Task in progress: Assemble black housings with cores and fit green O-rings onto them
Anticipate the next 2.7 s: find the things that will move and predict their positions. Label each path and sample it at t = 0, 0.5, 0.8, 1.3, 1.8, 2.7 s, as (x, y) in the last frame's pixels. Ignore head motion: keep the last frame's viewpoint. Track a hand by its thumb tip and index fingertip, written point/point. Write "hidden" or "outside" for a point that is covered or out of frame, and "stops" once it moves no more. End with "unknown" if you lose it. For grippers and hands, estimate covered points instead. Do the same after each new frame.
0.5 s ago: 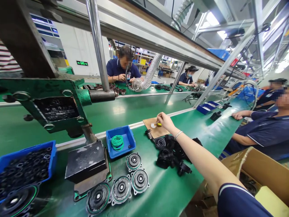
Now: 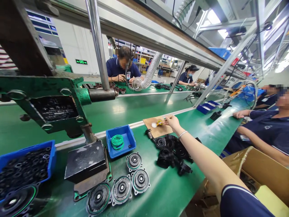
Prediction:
small wooden-handled brush: (163, 122) (157, 128) outside outside outside outside
right hand: (164, 115)/(163, 116) (161, 124)/(162, 124) outside outside outside unknown

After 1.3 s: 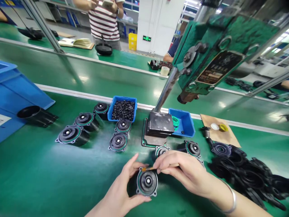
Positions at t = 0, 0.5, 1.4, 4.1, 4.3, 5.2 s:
small wooden-handled brush: (153, 168) (160, 173) (149, 195) hidden (182, 173) (135, 172)
black housing with green O-ring: (101, 108) (101, 108) (101, 108) (114, 180) (131, 190) (137, 186)
black housing with green O-ring: (148, 181) (148, 181) (149, 183) (107, 127) stops
left hand: (146, 196)/(135, 155) (147, 193)/(137, 156) (148, 193)/(135, 164) (99, 189)/(121, 159) (120, 203)/(141, 168) (137, 202)/(130, 155)
right hand: (165, 174)/(161, 172) (167, 183)/(162, 180) outside unknown

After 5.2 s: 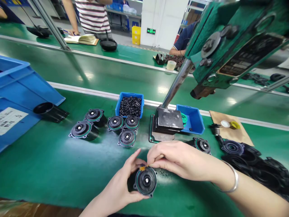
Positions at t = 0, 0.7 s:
small wooden-handled brush: (147, 167) (174, 199)
left hand: (147, 195)/(139, 150) (148, 189)/(134, 158)
right hand: (155, 168)/(153, 169) (173, 209)/(174, 201)

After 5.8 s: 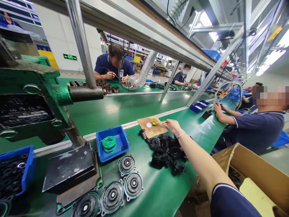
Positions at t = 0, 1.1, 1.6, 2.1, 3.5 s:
small wooden-handled brush: (162, 124) (164, 123) (125, 173) outside outside
right hand: (167, 116)/(165, 117) (171, 115)/(169, 116) (133, 164)/(129, 165) outside outside

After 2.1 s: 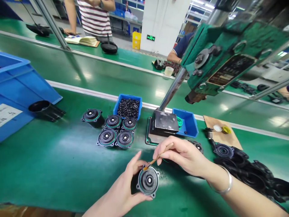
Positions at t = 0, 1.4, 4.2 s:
small wooden-handled brush: (157, 158) (180, 195) hidden
black housing with green O-ring: (149, 181) (150, 181) (87, 135)
left hand: (148, 197)/(139, 154) (150, 189)/(135, 158) (92, 143)/(84, 120)
right hand: (163, 155)/(160, 157) (182, 203)/(185, 193) unknown

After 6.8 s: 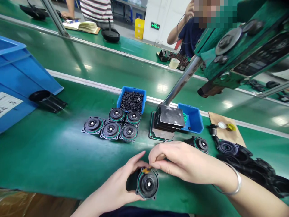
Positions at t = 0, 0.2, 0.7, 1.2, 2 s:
small wooden-handled brush: (150, 169) (156, 171) (180, 207) (155, 213) hidden
left hand: (146, 197)/(144, 154) (145, 195)/(142, 154) (147, 192)/(137, 160) (147, 192)/(139, 162) (148, 191)/(140, 159)
right hand: (155, 169)/(154, 169) (163, 179)/(159, 177) outside/(177, 212) outside unknown

